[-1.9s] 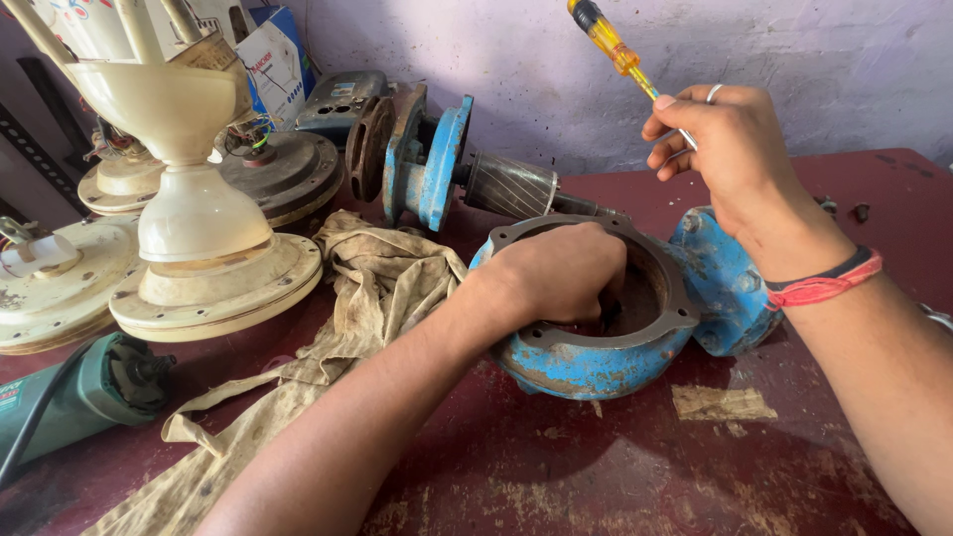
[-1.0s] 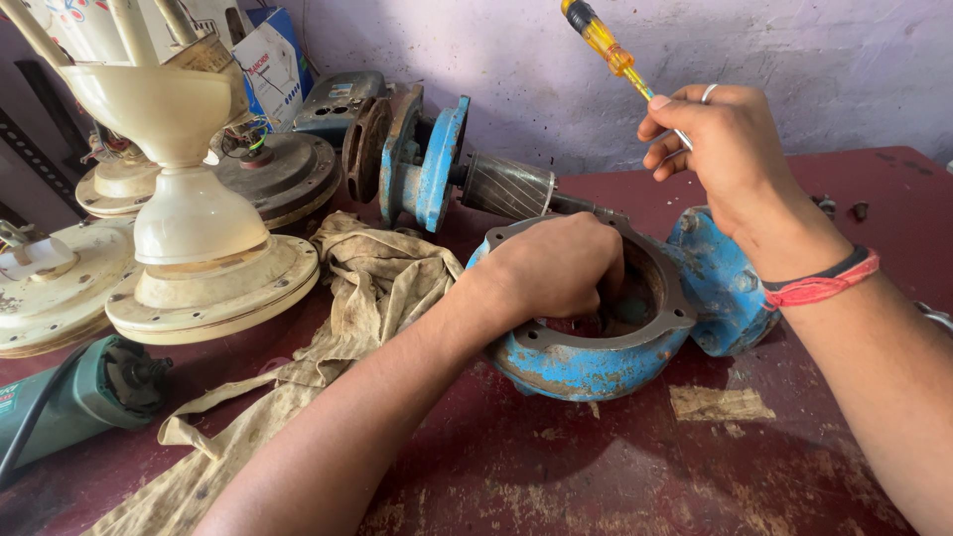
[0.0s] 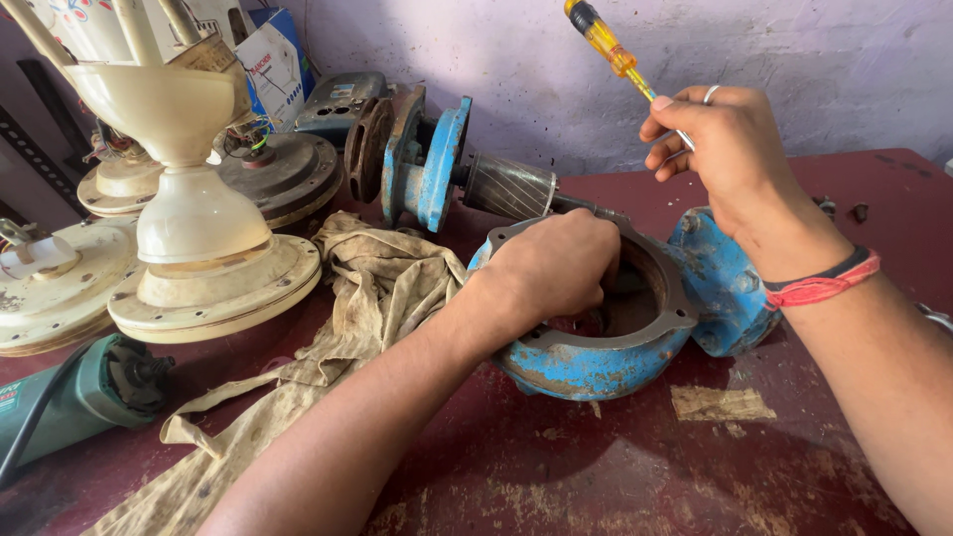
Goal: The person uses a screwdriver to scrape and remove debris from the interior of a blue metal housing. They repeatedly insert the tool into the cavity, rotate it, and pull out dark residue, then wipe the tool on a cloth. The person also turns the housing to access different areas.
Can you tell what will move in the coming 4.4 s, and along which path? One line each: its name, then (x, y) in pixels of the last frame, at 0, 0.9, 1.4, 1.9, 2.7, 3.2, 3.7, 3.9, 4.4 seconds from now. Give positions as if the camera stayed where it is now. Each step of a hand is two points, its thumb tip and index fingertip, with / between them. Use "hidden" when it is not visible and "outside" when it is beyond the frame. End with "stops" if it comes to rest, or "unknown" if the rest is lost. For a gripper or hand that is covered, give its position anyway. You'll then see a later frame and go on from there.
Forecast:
yellow screwdriver with black tape: (625, 64) (634, 52) (644, 54) (631, 147) (609, 165) (610, 167) (608, 169) (603, 169) (600, 173)
left hand: (586, 291)/(603, 290) (587, 254)/(601, 244) (426, 243)/(429, 233) (579, 224)/(595, 190) (589, 235)/(582, 230) (588, 224)/(576, 229) (585, 219)/(575, 229) (582, 221)/(570, 231) (582, 228)/(569, 235)
right hand: (663, 103)/(653, 128) (674, 91)/(661, 115) (633, 126)/(624, 127) (591, 209)/(582, 200) (608, 154)/(621, 98) (603, 154)/(622, 105) (600, 155)/(616, 112) (596, 155)/(610, 116) (591, 157)/(610, 119)

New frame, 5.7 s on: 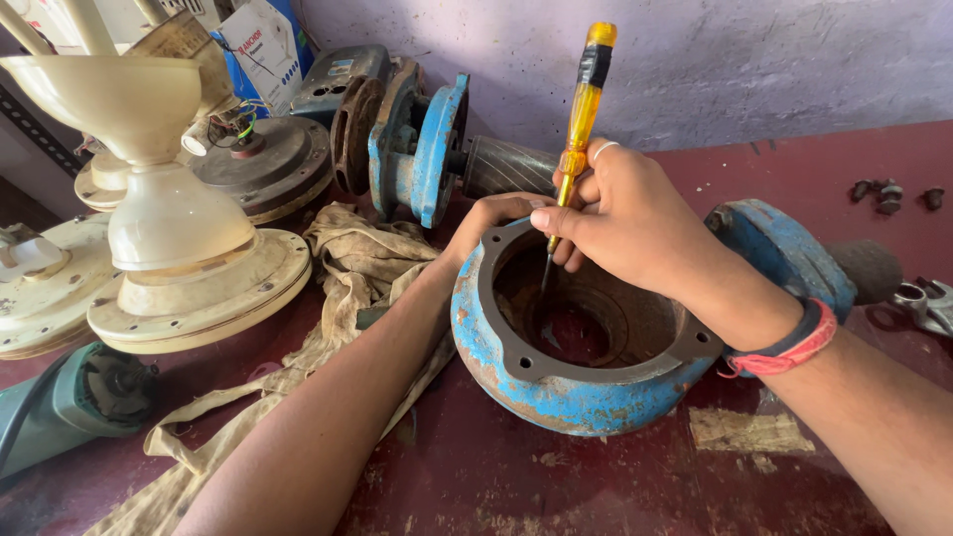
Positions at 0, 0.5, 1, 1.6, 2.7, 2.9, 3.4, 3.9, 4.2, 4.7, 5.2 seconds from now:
yellow screwdriver with black tape: (573, 161) (555, 159) (554, 154) (555, 156) (549, 163) (556, 156) (553, 158) (545, 166) (548, 165) (552, 157) (562, 152)
left hand: (528, 206)/(558, 213) (532, 209)/(562, 228) (538, 220)/(561, 236) (540, 225)/(559, 222) (545, 245)/(554, 227) (539, 225)/(557, 222) (542, 233)/(558, 222) (542, 243)/(554, 226) (544, 242)/(556, 224) (540, 230)/(557, 223) (543, 227)/(560, 223)
right hand: (540, 212)/(562, 190) (530, 250)/(540, 199) (532, 261)/(537, 220) (532, 260)/(536, 247) (532, 264)/(534, 249) (536, 255)/(539, 241) (533, 262)/(539, 246) (529, 268)/(533, 252) (530, 265)/(536, 251) (536, 262)/(541, 242) (541, 253)/(543, 239)

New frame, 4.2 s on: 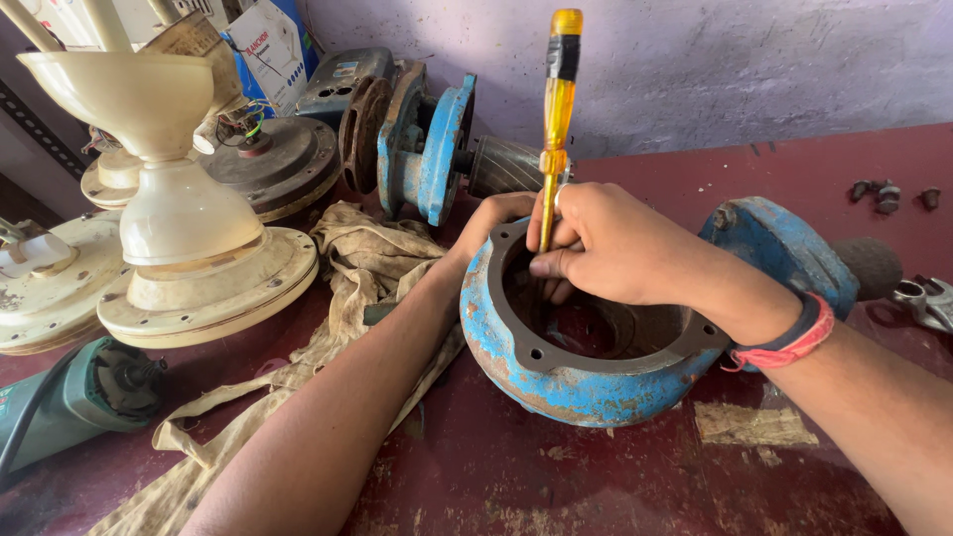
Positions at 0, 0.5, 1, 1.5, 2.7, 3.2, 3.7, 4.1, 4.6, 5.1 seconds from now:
yellow screwdriver with black tape: (554, 161) (558, 154) (568, 149) (549, 163) (543, 167) (558, 154) (571, 136) (563, 159) (552, 164) (546, 162)
left hand: (547, 239)/(559, 222) (543, 228)/(560, 220) (546, 224)/(562, 221) (542, 212)/(558, 217) (540, 217)/(555, 215) (548, 239)/(562, 221) (546, 222)/(563, 221) (549, 231)/(564, 220) (539, 213)/(560, 216) (546, 216)/(566, 229)
right hand: (536, 260)/(541, 246) (541, 256)/(546, 237) (547, 248)/(548, 234) (539, 264)/(536, 253) (541, 261)/(534, 254) (551, 248)/(546, 237) (541, 235)/(541, 223) (543, 248)/(543, 240) (537, 260)/(533, 252) (538, 262)/(537, 255)

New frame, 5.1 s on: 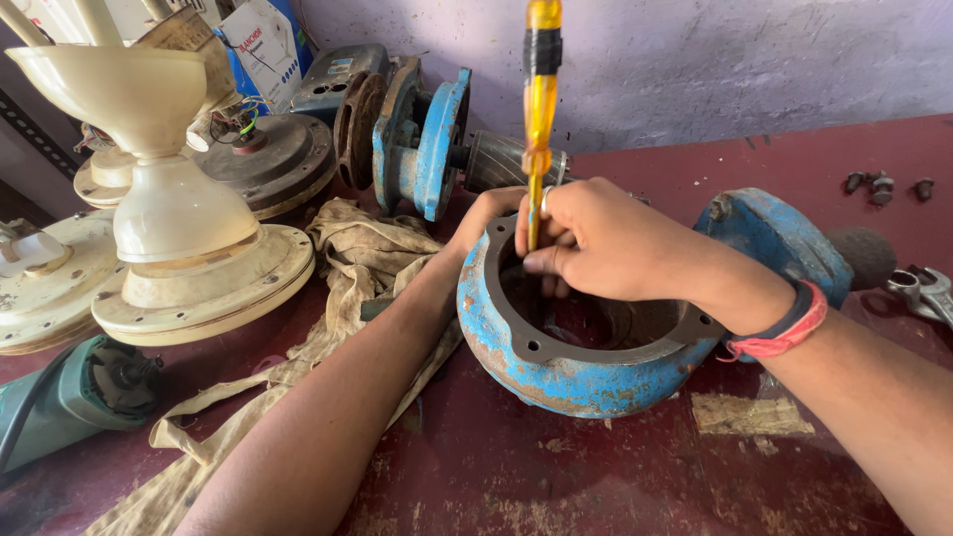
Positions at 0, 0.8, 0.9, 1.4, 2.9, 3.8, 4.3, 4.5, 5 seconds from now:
left hand: (540, 213)/(560, 226) (533, 211)/(556, 224) (535, 201)/(559, 205) (553, 123)/(586, 121) (553, 124)/(569, 125) stops

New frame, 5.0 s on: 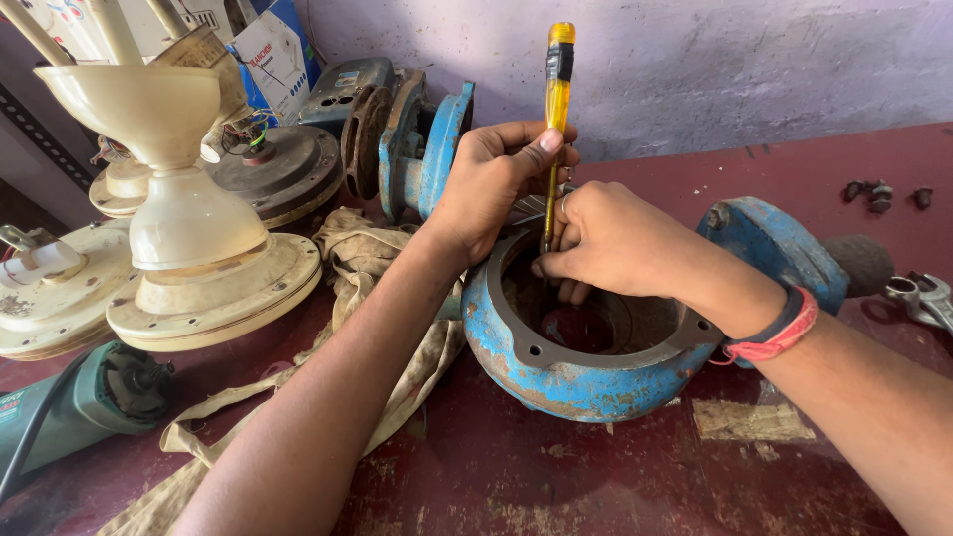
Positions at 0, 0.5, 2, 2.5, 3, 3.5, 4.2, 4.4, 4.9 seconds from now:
left hand: (557, 136)/(572, 138) (558, 139)/(572, 142) (553, 138)/(565, 148) (560, 146)/(569, 161) (557, 133)/(565, 150) (561, 130)/(565, 146) (558, 133)/(566, 156) (562, 133)/(571, 155) (563, 131)/(577, 152)

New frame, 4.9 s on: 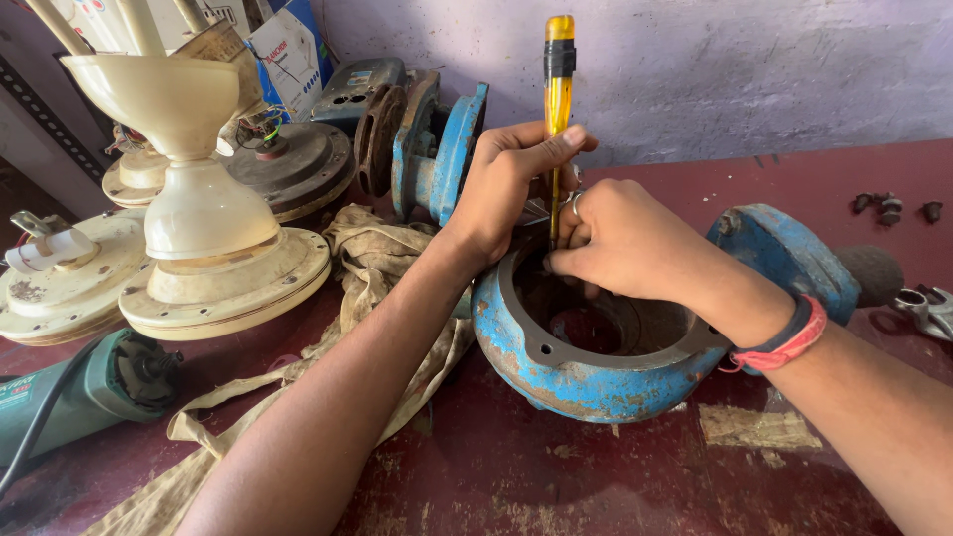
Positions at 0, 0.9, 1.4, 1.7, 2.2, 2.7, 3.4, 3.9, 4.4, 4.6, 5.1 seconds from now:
yellow screwdriver with black tape: (557, 155) (554, 154) (556, 117) (576, 127) (555, 155) (557, 155) (567, 156) (561, 156) (557, 161) (559, 156) (559, 181)
left hand: (578, 133)/(591, 155) (575, 127)/(591, 143) (574, 122)/(589, 115) (592, 140)/(601, 124) (572, 150)/(582, 146) (585, 149)/(585, 148) (577, 131)/(584, 148) (571, 135)/(582, 161) (576, 138)/(583, 166) (581, 133)/(585, 166) (580, 152)/(584, 181)
right hand: (551, 265)/(561, 263) (557, 255)/(566, 252) (553, 214)/(557, 212) (557, 198)/(559, 205) (554, 228)/(575, 223) (545, 265)/(576, 244) (539, 265)/(559, 266) (540, 273)/(560, 277) (540, 281)/(574, 269) (541, 276)/(577, 270) (541, 275)/(551, 267)

